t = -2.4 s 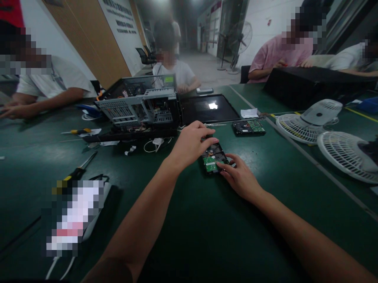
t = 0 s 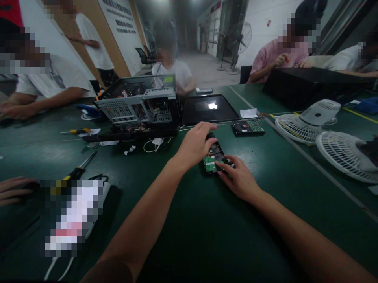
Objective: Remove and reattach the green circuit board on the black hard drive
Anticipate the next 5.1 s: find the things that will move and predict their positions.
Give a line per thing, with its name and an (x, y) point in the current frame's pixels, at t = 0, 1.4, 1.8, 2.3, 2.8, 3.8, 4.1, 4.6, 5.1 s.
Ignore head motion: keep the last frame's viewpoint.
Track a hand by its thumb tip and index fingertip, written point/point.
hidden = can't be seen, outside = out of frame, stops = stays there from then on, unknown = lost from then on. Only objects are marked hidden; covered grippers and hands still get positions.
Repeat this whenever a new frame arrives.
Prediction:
left hand: (215, 139)/(218, 131) (214, 140)/(217, 135) (209, 137)/(218, 131) (211, 137)/(215, 133) (210, 136)/(214, 131) (213, 139)/(213, 136) (213, 139)/(215, 132) (206, 136)/(216, 131) (212, 139)/(213, 133)

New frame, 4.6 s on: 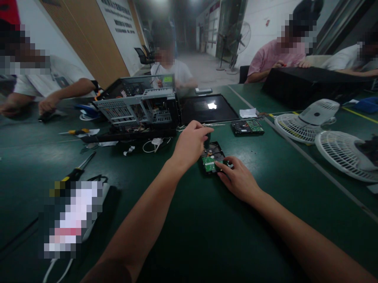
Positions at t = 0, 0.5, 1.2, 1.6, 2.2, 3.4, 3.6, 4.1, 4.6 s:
left hand: (205, 136)/(215, 131) (211, 138)/(212, 133) (207, 136)/(212, 132) (216, 138)/(213, 134) (217, 140)/(217, 133) (216, 138)/(219, 134) stops

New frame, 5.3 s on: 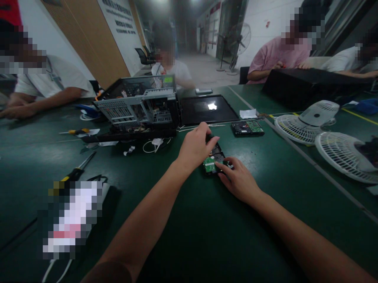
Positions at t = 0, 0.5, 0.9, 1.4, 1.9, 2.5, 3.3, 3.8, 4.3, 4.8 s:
left hand: (217, 138)/(211, 135) (214, 136)/(211, 133) (214, 137)/(211, 134) (210, 134)/(214, 130) (213, 137)/(216, 129) (213, 135)/(214, 132) (212, 135)/(212, 131) (210, 134)/(214, 131) (213, 136)/(209, 133) (212, 135)/(211, 132)

